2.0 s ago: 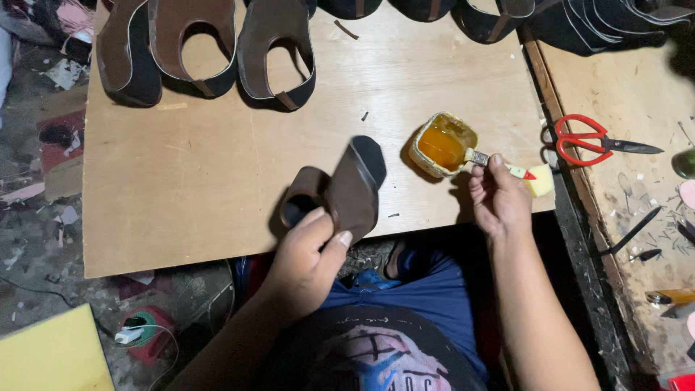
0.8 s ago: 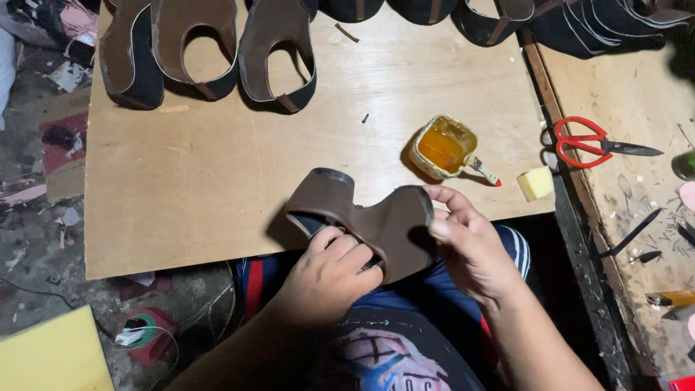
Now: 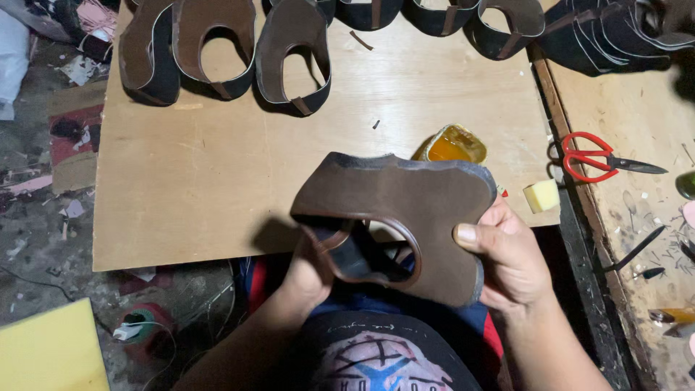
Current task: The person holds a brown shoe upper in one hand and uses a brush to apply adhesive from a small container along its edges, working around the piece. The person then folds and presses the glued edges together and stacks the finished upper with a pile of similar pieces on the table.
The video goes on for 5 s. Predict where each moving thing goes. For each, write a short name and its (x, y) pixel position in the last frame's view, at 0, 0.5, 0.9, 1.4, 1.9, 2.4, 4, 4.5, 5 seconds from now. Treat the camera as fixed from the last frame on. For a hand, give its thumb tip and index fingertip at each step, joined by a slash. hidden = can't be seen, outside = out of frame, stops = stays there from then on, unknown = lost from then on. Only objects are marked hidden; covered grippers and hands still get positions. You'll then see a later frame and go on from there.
brown shoe upper: (396, 217) (393, 213) (396, 222) (381, 209) (388, 99) (393, 94) (370, 48) stops
left hand: (323, 216)/(342, 212) (311, 240)/(331, 215) (321, 224)/(317, 217) (329, 219)/(318, 209) (284, 240)/(284, 234) (267, 246)/(269, 247) (273, 221)/(260, 196) (287, 243)/(277, 218) (385, 234)/(386, 229)
right hand: (461, 233)/(445, 207) (444, 231)/(436, 199) (440, 237)/(455, 228) (423, 224)/(432, 203) (412, 45)/outside (369, 140)/(380, 103) unknown

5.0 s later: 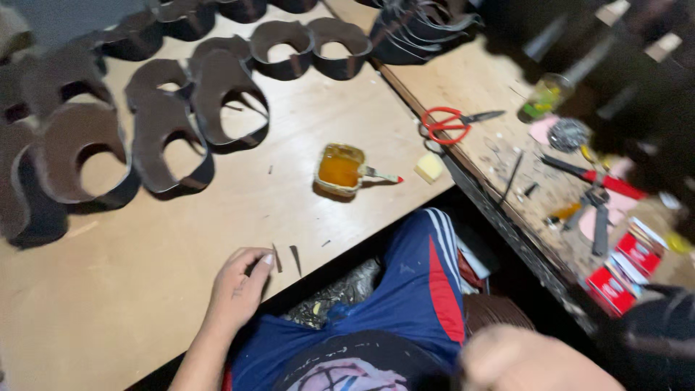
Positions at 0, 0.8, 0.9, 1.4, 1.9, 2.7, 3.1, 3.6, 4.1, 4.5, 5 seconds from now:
stack of brown shoe uppers: (662, 337) outside outside outside (414, 202) (206, 272) (201, 279) (197, 265) stops
brown shoe upper: hidden outside outside outside (464, 187) (185, 256) (167, 257) (185, 237) (222, 229) (243, 304) (294, 253)
left hand: (268, 261)/(273, 257) (403, 271)/(412, 267) (404, 271)/(412, 267) (382, 279)/(391, 275) (309, 304)/(325, 248) (155, 319)/(139, 306) (136, 320)/(110, 311) (179, 321)/(173, 291) (205, 309)/(171, 272) (194, 300)/(205, 274) (228, 309)/(252, 300)
right hand: outside (667, 343)/outside (649, 343)/outside (671, 339)/outside (394, 298)/(401, 251) (183, 317)/(184, 306) (175, 286)/(178, 282) (198, 319)/(169, 306) (251, 248)/(274, 202) (310, 278)/(305, 273) (343, 189)/(322, 191)

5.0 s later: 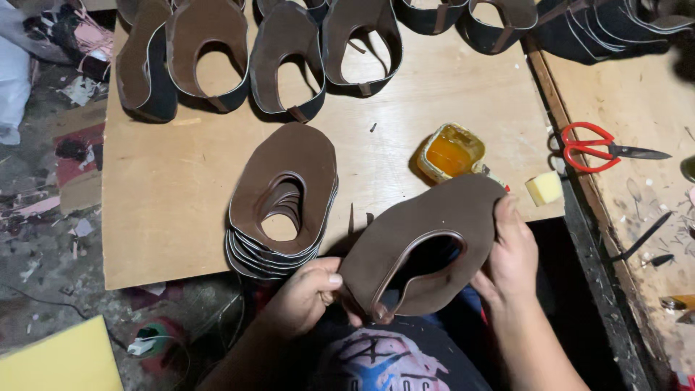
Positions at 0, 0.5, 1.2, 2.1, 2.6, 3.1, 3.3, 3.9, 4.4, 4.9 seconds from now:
red-tipped glue brush: (489, 175) (489, 175) (489, 175) (489, 175) (489, 175) (489, 175) (489, 175) (492, 178) (530, 173) (493, 148)
brown shoe upper: (424, 248) (441, 220) (392, 203) (433, 243) (419, 231) (403, 240) (378, 256) (388, 247) (370, 243) (358, 229)
left hand: (335, 277)/(361, 277) (393, 287)/(361, 239) (367, 259)/(357, 227) (380, 277)/(383, 262) (399, 298)/(403, 275) (367, 248)/(380, 227) (374, 247)/(376, 223) (389, 258)/(397, 243) (360, 233)/(369, 205) (371, 248)/(381, 223)
right hand: (514, 201)/(474, 189) (513, 213)/(475, 194) (426, 244)/(424, 231) (409, 293)/(405, 276) (442, 277)/(416, 240) (432, 277)/(426, 266) (423, 322)/(411, 270) (516, 151)/(490, 172) (530, 161)/(518, 158) (482, 151)/(494, 142)

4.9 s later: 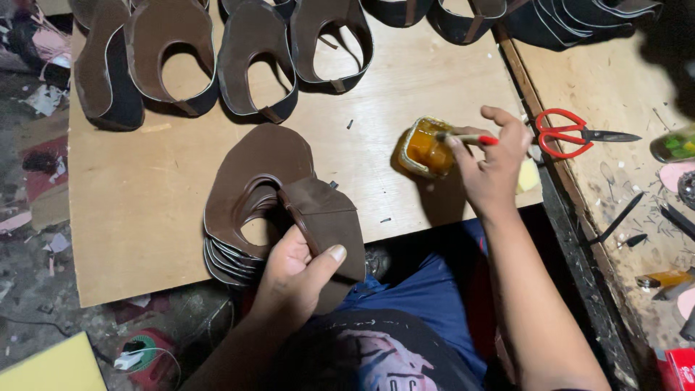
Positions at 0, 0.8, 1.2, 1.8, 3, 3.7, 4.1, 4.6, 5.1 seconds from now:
red-tipped glue brush: (467, 139) (444, 227) (461, 235) (427, 216) (515, 281) (494, 285) (472, 151) (480, 159) (490, 239)
brown shoe upper: (326, 234) (337, 249) (339, 247) (348, 218) (383, 244) (380, 228) (387, 243) (370, 216) (385, 215)
left hand: (340, 252)/(349, 225) (346, 264)/(358, 230) (346, 265)/(360, 229) (367, 294)/(371, 283) (400, 279)/(409, 238) (395, 250)/(400, 212) (394, 278)/(395, 215) (381, 240)/(382, 206) (393, 236)/(395, 205)
right hand: (450, 146)/(461, 136) (412, 237)/(420, 220) (415, 236)/(426, 220) (395, 250)/(419, 195) (474, 261)/(461, 240) (453, 268)/(447, 251) (452, 154)/(458, 144) (461, 160)/(467, 162) (442, 242)/(446, 225)

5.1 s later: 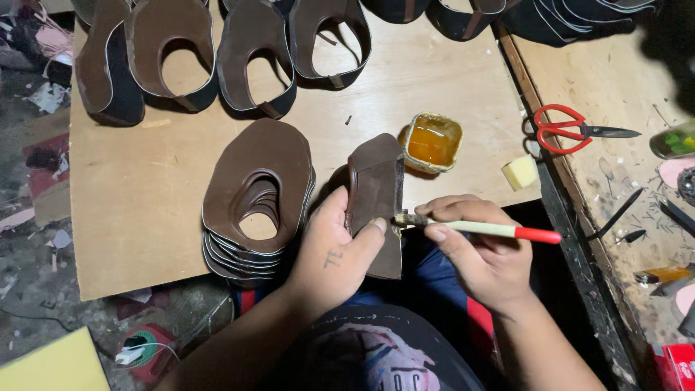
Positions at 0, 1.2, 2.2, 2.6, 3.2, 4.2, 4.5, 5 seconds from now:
red-tipped glue brush: (478, 227) (507, 239) (521, 237) (518, 237) (517, 235) (459, 132) (472, 136) (497, 204)
brown shoe upper: (376, 204) (378, 186) (385, 191) (388, 194) (388, 230) (390, 230) (369, 226) (385, 234)
left hand: (384, 224)/(386, 194) (393, 246)/(394, 204) (396, 237)/(407, 219) (400, 229)/(415, 222) (394, 218)/(406, 196) (392, 226)/(401, 190) (377, 212)/(389, 193) (390, 223)/(406, 197)
right hand: (432, 231)/(436, 214) (453, 230)/(464, 216) (466, 237)/(475, 222) (467, 238)/(474, 225) (462, 236)/(472, 219) (443, 140)/(456, 131) (454, 141)/(461, 133) (471, 206)/(468, 189)

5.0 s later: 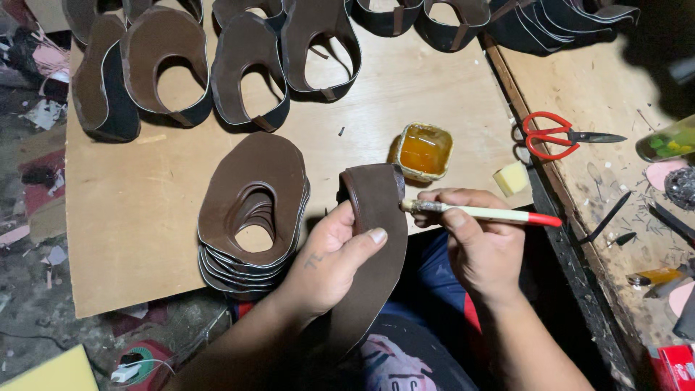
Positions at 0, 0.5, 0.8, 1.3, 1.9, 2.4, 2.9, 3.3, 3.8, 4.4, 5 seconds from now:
red-tipped glue brush: (481, 213) (493, 211) (476, 241) (477, 236) (467, 245) (498, 262) (486, 256) (490, 176) (466, 138) (477, 205) (468, 239)
brown shoe upper: (374, 244) (378, 248) (364, 235) (371, 233) (383, 215) (381, 232) (384, 232) (364, 217) (350, 233) (368, 237) (356, 219)
left hand: (378, 234)/(393, 208) (383, 239)/(398, 219) (372, 223)/(386, 196) (379, 213)/(389, 188) (403, 225)/(410, 211) (393, 223)/(401, 229) (399, 231)/(405, 233) (378, 240)/(370, 185) (355, 226)/(367, 224) (380, 234)/(380, 234) (366, 215)/(363, 225)
right hand: (456, 215)/(453, 199) (452, 214)/(451, 202) (432, 242)/(432, 232) (435, 235)/(436, 218) (446, 256)/(468, 209) (482, 253)/(459, 237) (461, 249)/(448, 229) (462, 179)/(461, 165) (447, 147)/(457, 137) (440, 223)/(439, 213) (435, 254)/(438, 244)

